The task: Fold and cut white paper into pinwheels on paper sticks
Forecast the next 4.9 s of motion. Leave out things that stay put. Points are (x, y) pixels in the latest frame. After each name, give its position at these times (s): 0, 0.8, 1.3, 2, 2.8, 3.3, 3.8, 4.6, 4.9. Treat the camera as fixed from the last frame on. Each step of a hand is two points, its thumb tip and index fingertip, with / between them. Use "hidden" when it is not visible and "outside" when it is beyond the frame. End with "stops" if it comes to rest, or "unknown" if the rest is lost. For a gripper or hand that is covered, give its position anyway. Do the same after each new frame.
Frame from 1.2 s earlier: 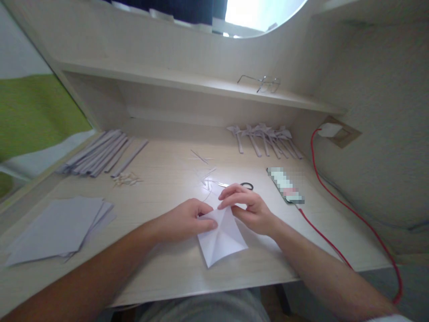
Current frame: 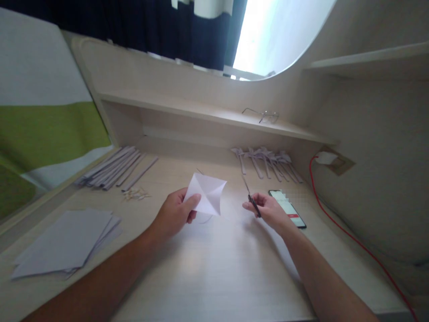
creased white paper square: (205, 194) (202, 189) (203, 193) (226, 214) (204, 195) stops
black-handled scissors: (251, 199) (231, 230) (234, 224) (250, 206) (235, 218) (229, 230) stops
left hand: (202, 195)/(195, 209) (198, 192)/(190, 212) (198, 195)/(192, 212) (221, 217)/(209, 240) (200, 198)/(189, 215) (199, 202)/(190, 217) stops
right hand: (242, 204)/(248, 207) (224, 251)/(234, 246) (226, 237)/(234, 238) (238, 217)/(243, 220) (230, 234)/(232, 236) (226, 247)/(236, 248) (226, 249)/(238, 250) (226, 252)/(239, 249) (227, 250)/(241, 248)

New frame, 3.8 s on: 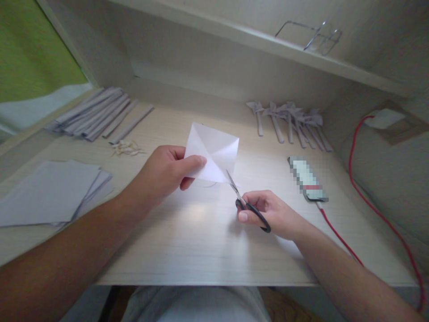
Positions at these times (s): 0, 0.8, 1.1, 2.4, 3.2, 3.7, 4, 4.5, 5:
creased white paper square: (212, 156) (213, 157) (212, 156) (219, 163) (220, 164) (214, 153) (239, 179) (231, 208) (219, 184)
black-handled scissors: (241, 200) (241, 201) (241, 201) (240, 199) (240, 198) (243, 197) (272, 178) (257, 187) (264, 182)
left hand: (205, 162)/(192, 180) (205, 164)/(193, 181) (206, 162)/(194, 179) (214, 173)/(198, 190) (217, 174)/(201, 189) (212, 161)/(200, 178) (236, 187)/(230, 197) (223, 202)/(227, 206) (219, 183)/(219, 186)
right hand: (235, 220)/(247, 221) (235, 223)/(250, 219) (235, 221)/(251, 218) (233, 219)/(250, 218) (234, 219)/(250, 218) (234, 214)/(249, 215) (246, 189)/(251, 187) (242, 206)/(250, 202) (247, 194)/(251, 198)

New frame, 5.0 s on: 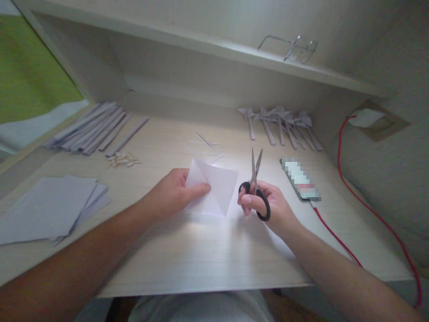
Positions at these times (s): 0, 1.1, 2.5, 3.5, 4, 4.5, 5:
creased white paper square: (212, 189) (196, 168) (196, 169) (205, 178) (204, 177) (204, 175) (218, 182)
black-handled scissors: (254, 184) (231, 211) (231, 211) (230, 210) (231, 209) (230, 208) (255, 181)
left hand: (211, 188)/(212, 191) (194, 171)/(191, 182) (193, 171)/(188, 181) (200, 177)/(197, 187) (201, 177)/(198, 185) (199, 176)/(197, 184) (220, 183)/(219, 189)
right hand: (238, 197)/(243, 201) (225, 236)/(238, 230) (223, 232)/(244, 229) (223, 230)/(243, 228) (222, 229)/(243, 228) (223, 230)/(242, 226) (233, 198)/(238, 197)

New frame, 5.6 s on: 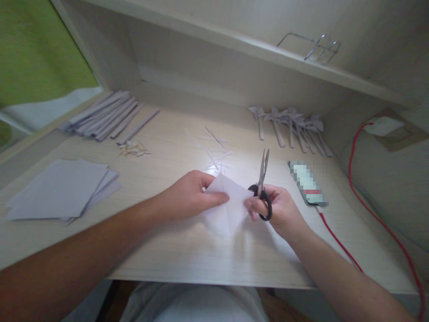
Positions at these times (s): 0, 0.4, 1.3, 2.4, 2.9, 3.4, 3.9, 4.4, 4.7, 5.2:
creased white paper square: (227, 202) (223, 180) (212, 158) (213, 160) (215, 162) (218, 165) stops
black-handled scissors: (260, 188) (265, 181) (238, 205) stops
left hand: (229, 199)/(230, 204) (222, 181)/(219, 191) (208, 164)/(201, 175) (209, 164)/(202, 175) (211, 168)/(203, 177) (215, 170)/(208, 179) (215, 170)/(209, 179) (216, 171)/(210, 179) (217, 171)/(213, 177) (218, 173)/(214, 179)
right hand: (243, 204)/(249, 208) (247, 192)/(250, 197) (232, 228)/(243, 226) (232, 226)/(247, 226) stops

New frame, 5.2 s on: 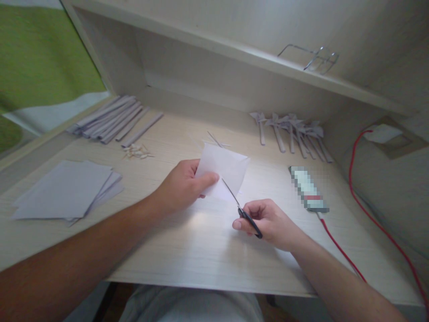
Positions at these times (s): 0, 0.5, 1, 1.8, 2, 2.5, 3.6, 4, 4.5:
creased white paper square: (221, 172) (212, 157) (234, 188) (234, 189) (233, 184) (214, 150) (220, 158) (220, 159) (225, 166)
black-handled scissors: (240, 207) (246, 199) (268, 187) (272, 183) (273, 181) (243, 204) stops
left hand: (221, 176)/(216, 183) (215, 163)/(211, 169) (229, 191)/(230, 192) (227, 194)/(221, 205) (228, 191)/(222, 203) (211, 160)/(205, 174) (216, 167)/(207, 188) (217, 169)/(207, 190) (222, 176)/(210, 197)
right hand: (231, 228)/(251, 231) (234, 216)/(244, 221) (249, 201)/(254, 206) (251, 195)/(259, 202) (253, 190)/(257, 196) (234, 225)/(236, 225) (233, 219)/(249, 229) (232, 218)/(249, 229) (232, 223)/(244, 225)

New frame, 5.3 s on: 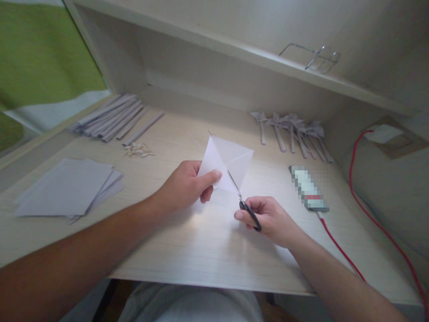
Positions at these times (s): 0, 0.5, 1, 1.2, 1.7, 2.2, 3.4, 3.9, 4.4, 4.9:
creased white paper square: (225, 164) (227, 166) (227, 166) (227, 166) (228, 169) (235, 178) (223, 180) stops
black-handled scissors: (242, 200) (243, 200) (243, 200) (243, 200) (264, 178) (270, 177) stops
left hand: (222, 174)/(210, 196) (223, 177)/(210, 197) (224, 176)/(210, 198) (224, 176)/(212, 197) (225, 179)/(213, 198) (232, 185)/(218, 204) (229, 183)/(227, 182) (229, 182)/(225, 183) (229, 181)/(225, 181) (231, 182)/(227, 179)
right hand: (233, 215)/(249, 225) (233, 216)/(249, 226) (233, 216)/(250, 226) (232, 215)/(248, 225) (262, 189)/(268, 190) (259, 178)/(253, 178) (248, 206)/(240, 204) (244, 206)/(240, 203) (245, 200)/(246, 198) (245, 198)/(249, 192)

